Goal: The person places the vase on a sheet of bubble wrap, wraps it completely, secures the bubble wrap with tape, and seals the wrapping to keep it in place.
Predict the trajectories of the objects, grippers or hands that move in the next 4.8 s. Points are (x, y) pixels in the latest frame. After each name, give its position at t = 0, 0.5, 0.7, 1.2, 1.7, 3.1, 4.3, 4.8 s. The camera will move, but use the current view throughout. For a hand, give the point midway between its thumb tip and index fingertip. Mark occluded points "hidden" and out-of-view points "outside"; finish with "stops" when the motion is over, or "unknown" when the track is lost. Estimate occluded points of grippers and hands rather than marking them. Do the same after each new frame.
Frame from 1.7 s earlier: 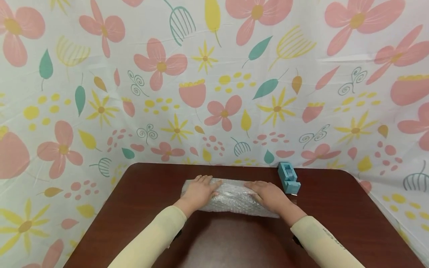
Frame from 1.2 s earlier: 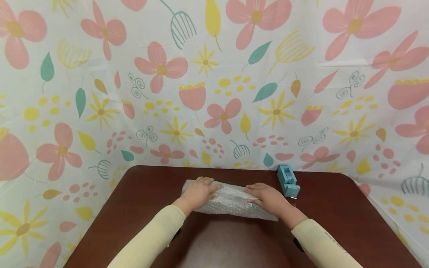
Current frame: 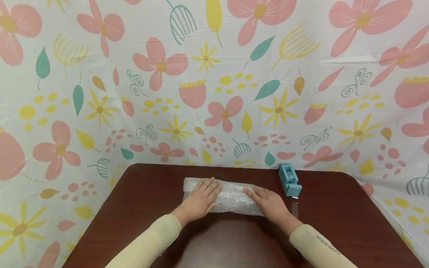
bubble-wrapped vase: (231, 197) (230, 196) (229, 196) (228, 195) (228, 197) (227, 218) (236, 226) (235, 227)
left hand: (227, 195) (227, 193) (227, 194) (225, 200) (225, 200) (246, 222) (252, 246) (255, 260)
right hand: (256, 195) (253, 193) (254, 195) (254, 196) (256, 200) (254, 192) (243, 195) (240, 197)

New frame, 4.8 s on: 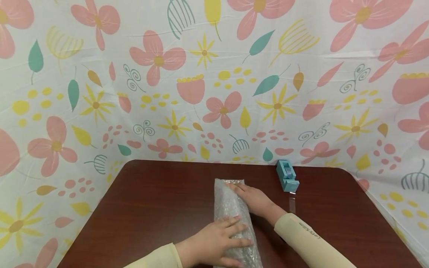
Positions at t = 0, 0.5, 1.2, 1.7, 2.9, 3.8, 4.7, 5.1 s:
left hand: (254, 255) (254, 247) (256, 247) (258, 247) (256, 245) (251, 238) unknown
right hand: (238, 193) (241, 191) (242, 189) (249, 184) (306, 187) (302, 188) stops

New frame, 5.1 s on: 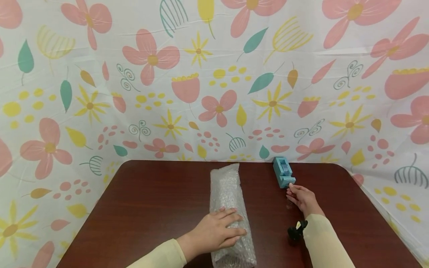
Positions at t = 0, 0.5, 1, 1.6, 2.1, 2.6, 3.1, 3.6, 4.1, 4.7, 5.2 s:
strip of clear tape: (290, 197) (288, 196) (279, 187) (243, 190) (236, 193) (240, 189) (226, 195) (224, 196) (225, 198) (227, 198) (231, 197)
right hand: (296, 184) (293, 188) (285, 186) (254, 190) (244, 191) (249, 187) (235, 195) (230, 197) (231, 196) (235, 200) (242, 199)

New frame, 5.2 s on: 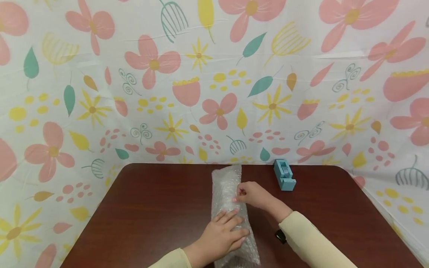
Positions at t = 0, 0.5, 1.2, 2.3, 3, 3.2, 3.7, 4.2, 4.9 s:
bubble-wrapped vase: (231, 214) (229, 215) (228, 215) (224, 216) (223, 217) (222, 217) (222, 218) (222, 217) (223, 213)
left hand: (254, 235) (251, 234) (246, 233) (239, 232) (236, 233) (235, 233) (234, 228) (224, 221) (227, 219)
right hand: (243, 201) (247, 198) (243, 200) (241, 207) (240, 209) (240, 209) (241, 211) (240, 218) (237, 216)

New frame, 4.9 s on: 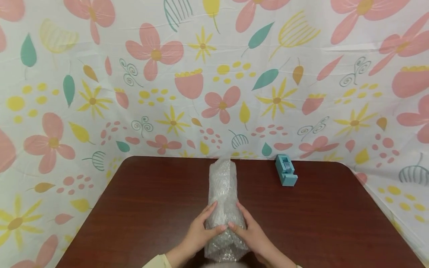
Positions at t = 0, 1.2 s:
bubble-wrapped vase: (225, 208) (229, 196)
left hand: (229, 214) (234, 198)
right hand: (239, 211) (244, 196)

